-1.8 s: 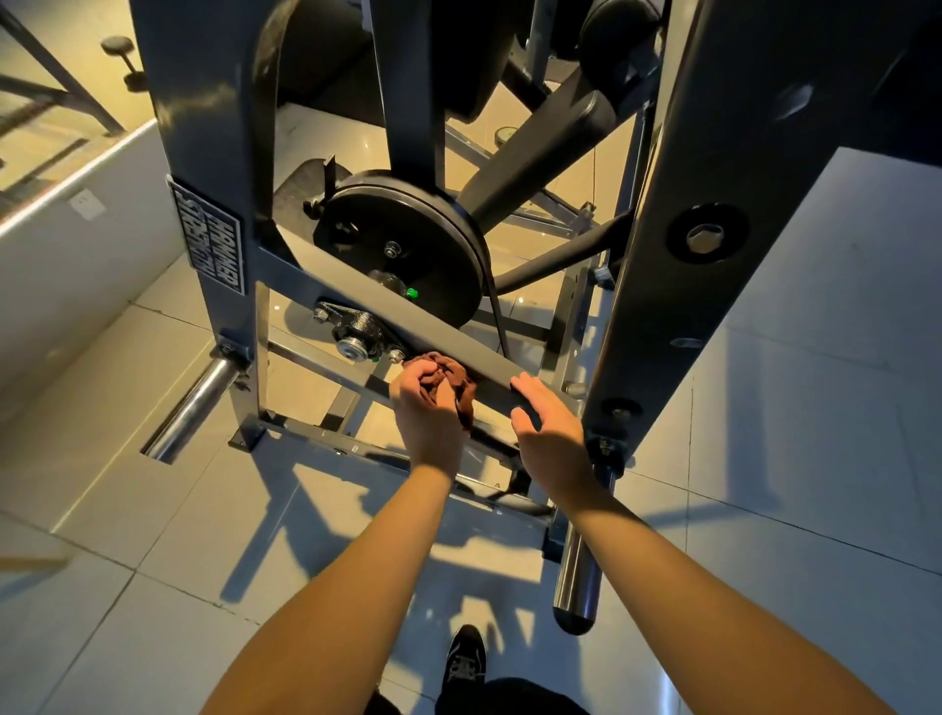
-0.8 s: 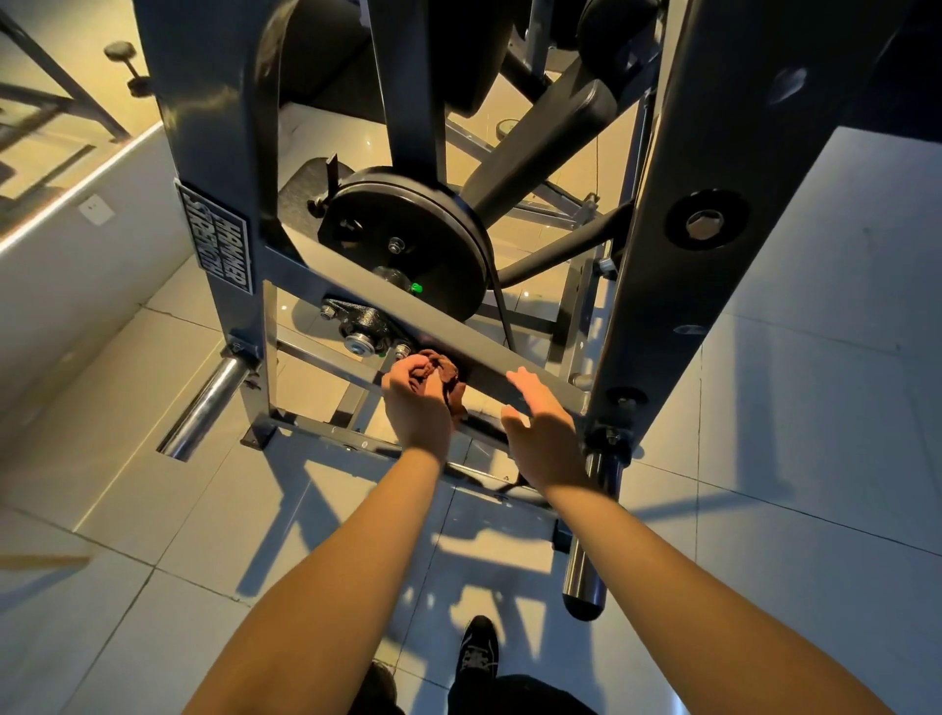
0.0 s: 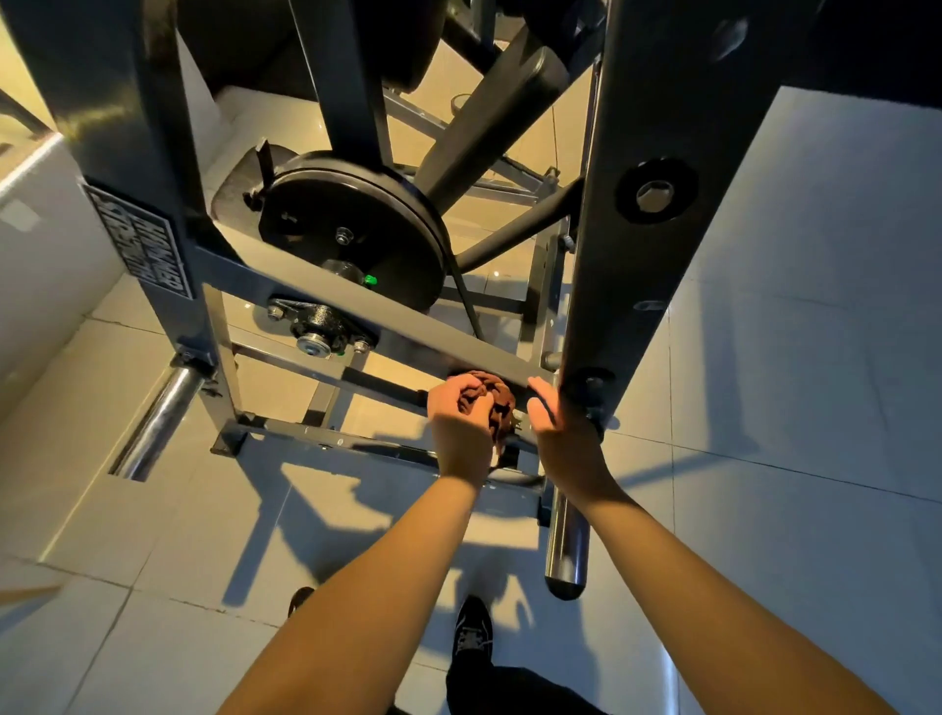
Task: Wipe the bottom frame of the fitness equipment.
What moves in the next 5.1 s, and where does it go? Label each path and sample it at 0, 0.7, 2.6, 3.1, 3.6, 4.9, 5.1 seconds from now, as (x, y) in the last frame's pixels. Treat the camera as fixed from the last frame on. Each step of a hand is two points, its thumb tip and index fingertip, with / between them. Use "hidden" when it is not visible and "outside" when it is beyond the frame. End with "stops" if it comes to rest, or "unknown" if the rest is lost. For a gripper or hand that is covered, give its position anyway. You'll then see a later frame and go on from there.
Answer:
reddish-brown cleaning cloth: (489, 400) (520, 413) (433, 382) (445, 396) (459, 392) (509, 399) (419, 369)
left hand: (480, 399)/(484, 387) (518, 407)/(523, 400) (421, 412)/(424, 394) (423, 390)/(437, 371) (433, 389)/(442, 378) (442, 401)/(444, 370) (403, 398)/(405, 369)
right hand: (522, 412)/(515, 398) (548, 409)/(535, 394) (433, 389)/(431, 364) (454, 400)/(456, 381) (474, 388)/(473, 371) (505, 411)/(515, 397) (412, 385)/(435, 360)

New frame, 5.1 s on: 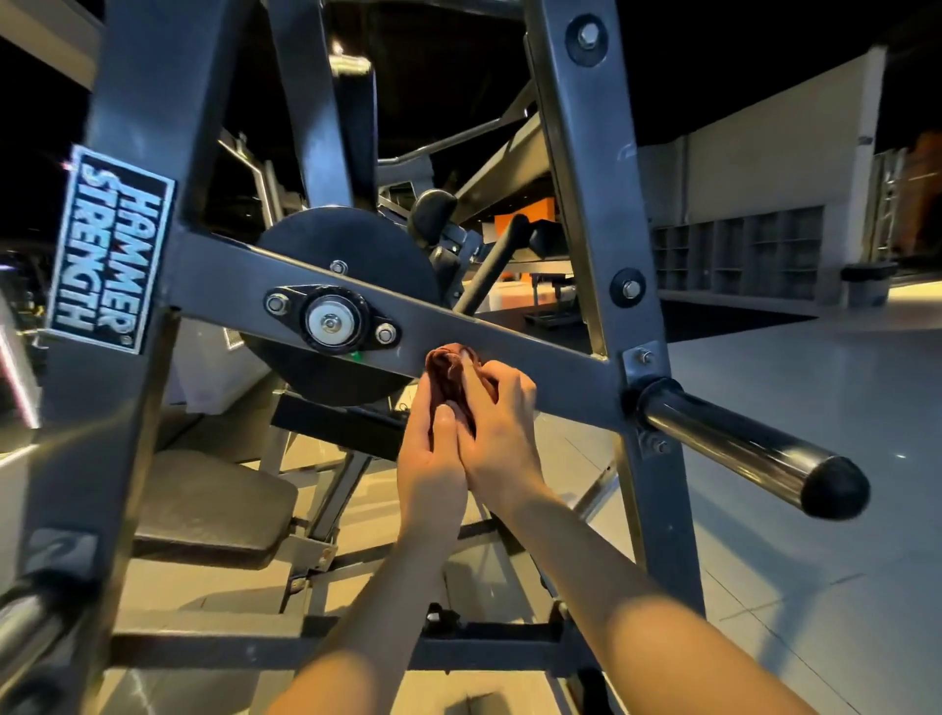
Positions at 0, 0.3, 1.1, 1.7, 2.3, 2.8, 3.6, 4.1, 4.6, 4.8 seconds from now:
reddish-brown cleaning cloth: (449, 376) (411, 373) (400, 424) (404, 427) (408, 425) (445, 359) (431, 344) (421, 333) (463, 343) (465, 392)
left hand: (445, 406)/(435, 370) (382, 391)/(371, 353) (368, 397)/(358, 360) (361, 386)/(359, 353) (374, 389)/(366, 352) (452, 399)/(430, 359) (421, 376)/(416, 343) (420, 368)/(415, 340) (449, 391)/(446, 360) (427, 394)/(427, 365)
right hand: (447, 404)/(463, 358) (415, 374)/(428, 338) (406, 407)/(405, 375) (413, 406)/(417, 366) (413, 407)/(416, 353) (457, 346)/(454, 314) (419, 330)/(438, 297) (429, 338)/(423, 320) (463, 356)/(470, 323) (475, 374)/(491, 338)

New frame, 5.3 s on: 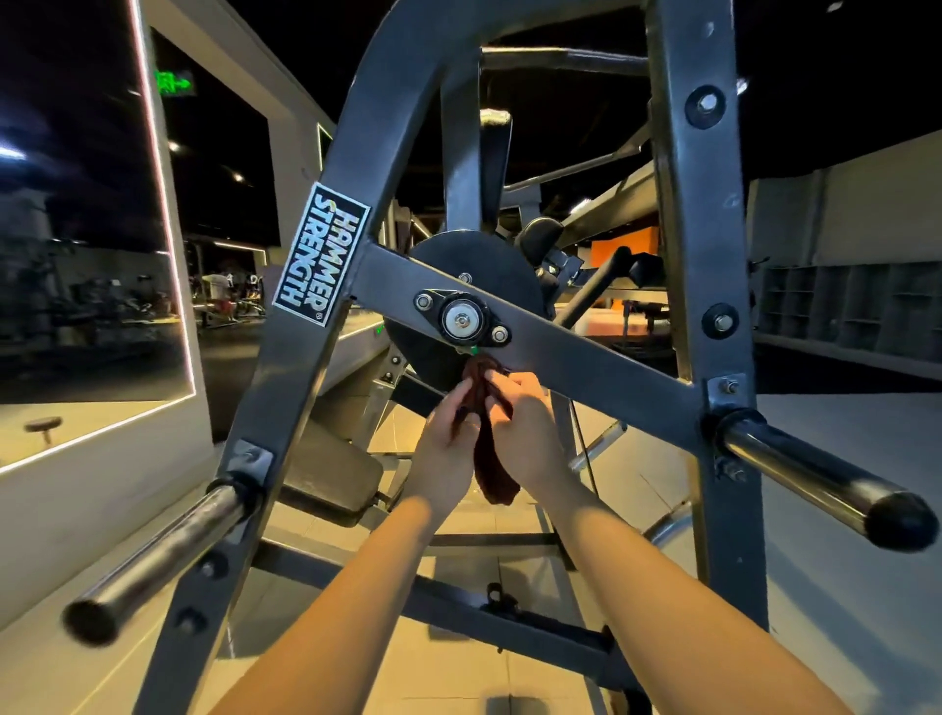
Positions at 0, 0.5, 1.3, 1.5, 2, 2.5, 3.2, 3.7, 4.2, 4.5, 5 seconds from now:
reddish-brown cleaning cloth: (484, 425) (420, 529) (352, 613) (366, 595) (367, 589) (336, 595) (374, 600) (349, 600) (349, 598) (337, 594) (355, 598)
left hand: (472, 411)/(470, 378) (398, 473)/(407, 473) (327, 598)/(343, 586) (323, 600)/(329, 586) (334, 597)/(332, 579) (340, 596)/(339, 573) (372, 594)/(375, 586) (349, 592)/(346, 580) (349, 592)/(348, 580) (334, 586)/(333, 571) (352, 593)/(357, 578)
right hand: (490, 401)/(484, 373) (435, 480)/(425, 464) (364, 575)/(347, 561) (371, 576)/(364, 560) (378, 585)/(378, 572) (340, 602)/(334, 582) (383, 590)/(382, 579) (383, 606)/(383, 578) (375, 612)/(383, 574) (366, 620)/(377, 575) (383, 606)/(381, 577)

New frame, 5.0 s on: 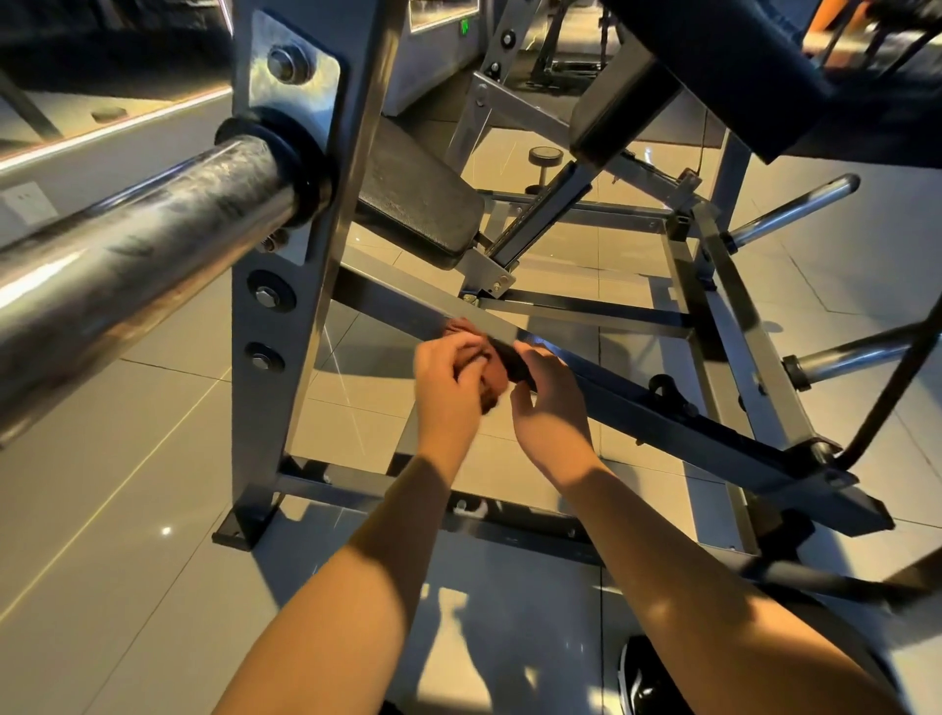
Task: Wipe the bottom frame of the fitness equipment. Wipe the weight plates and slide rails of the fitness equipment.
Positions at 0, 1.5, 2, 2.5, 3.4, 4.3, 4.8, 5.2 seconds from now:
reddish-brown cleaning cloth: (480, 363) (420, 326) (503, 371) (601, 424) (603, 418) (590, 403) (581, 409) (643, 443)
left hand: (475, 355)/(482, 338) (413, 322)/(396, 283) (494, 356)/(490, 327) (592, 422)/(593, 378) (548, 414)/(536, 391) (532, 425)/(529, 398) (553, 415)/(553, 394) (633, 439)/(639, 410)
right hand: (516, 378)/(514, 341) (485, 370)/(485, 321) (567, 412)/(574, 377) (629, 442)/(626, 413) (597, 431)/(592, 405) (595, 396)/(606, 368) (588, 396)/(590, 373) (645, 434)/(650, 415)

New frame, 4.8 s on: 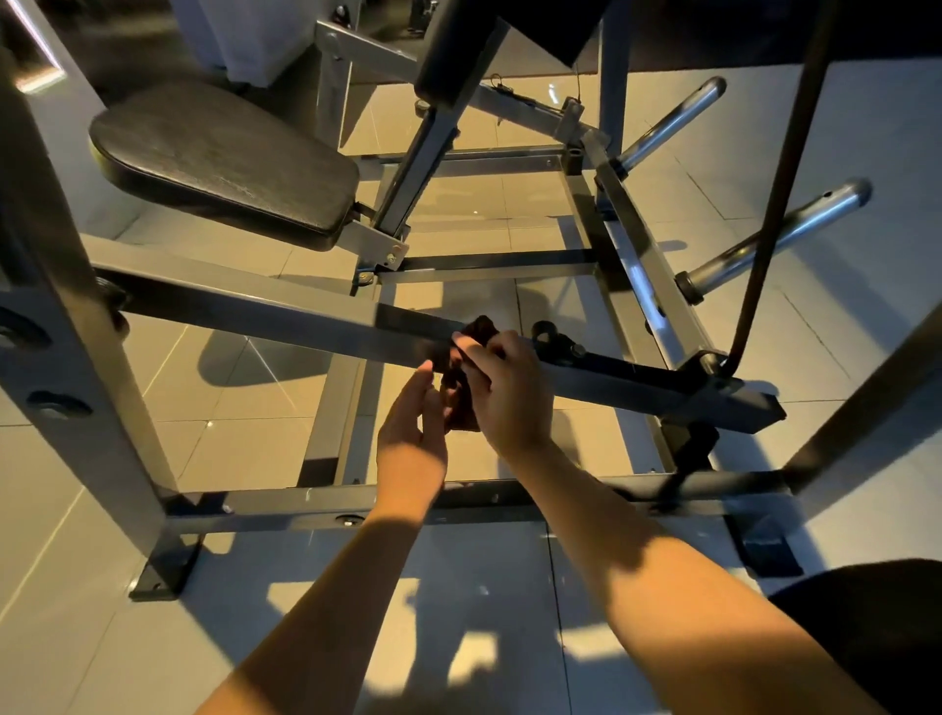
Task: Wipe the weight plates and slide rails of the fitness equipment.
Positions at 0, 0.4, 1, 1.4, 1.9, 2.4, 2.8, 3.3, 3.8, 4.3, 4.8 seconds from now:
reddish-brown cleaning cloth: (465, 376) (537, 396) (592, 410) (594, 415) (464, 528) (305, 586) (270, 572) (231, 520) (228, 503) (239, 500) (248, 501)
left hand: (434, 390)/(435, 367) (522, 396)/(526, 364) (554, 403)/(548, 373) (559, 415)/(561, 393) (440, 494)/(450, 526) (257, 535)/(270, 517) (241, 548)/(251, 520) (222, 524)/(235, 504) (249, 528)/(238, 491) (254, 523)/(251, 492) (266, 505)/(265, 478)
right hand: (469, 361)/(469, 336) (537, 386)/(539, 366) (604, 396)/(604, 378) (590, 415)/(590, 391) (469, 477)/(475, 441) (280, 561)/(260, 526) (261, 536)/(230, 535) (276, 513)/(252, 505) (292, 527)/(279, 507) (289, 517)/(268, 494) (289, 508)/(273, 487)

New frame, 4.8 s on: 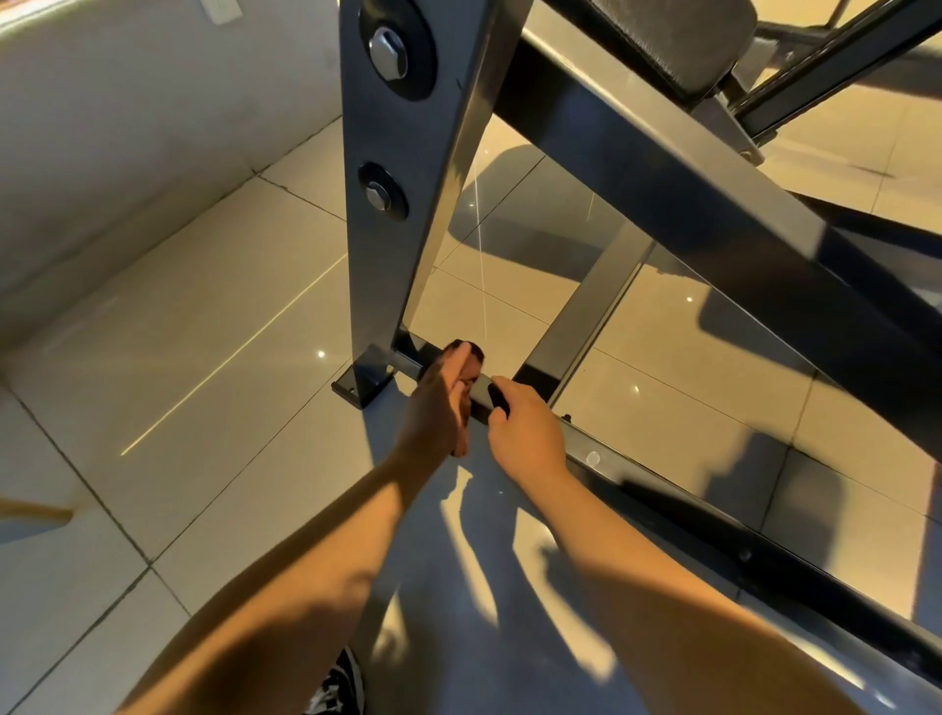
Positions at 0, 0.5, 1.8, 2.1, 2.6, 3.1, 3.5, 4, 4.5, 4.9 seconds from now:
reddish-brown cleaning cloth: (465, 376) (522, 410) (504, 397) (562, 432) (556, 586) (528, 524) (489, 472) (467, 427) (487, 435) (535, 471)
left hand: (479, 390)/(489, 362) (526, 436)/(533, 409) (519, 417)/(523, 391) (558, 453)/(573, 424) (549, 546)/(563, 554) (498, 484)/(510, 504) (480, 443)/(504, 449) (458, 420)/(474, 411) (472, 425)/(480, 416) (530, 475)/(535, 452)
right hand: (501, 407)/(492, 375) (563, 437)/(543, 399) (570, 489)/(564, 444) (575, 482)/(580, 435) (568, 570)/(550, 541) (556, 515)/(522, 497) (500, 450)/(486, 436) (533, 443)/(521, 413) (543, 475)/(534, 428) (564, 490)/(552, 440)

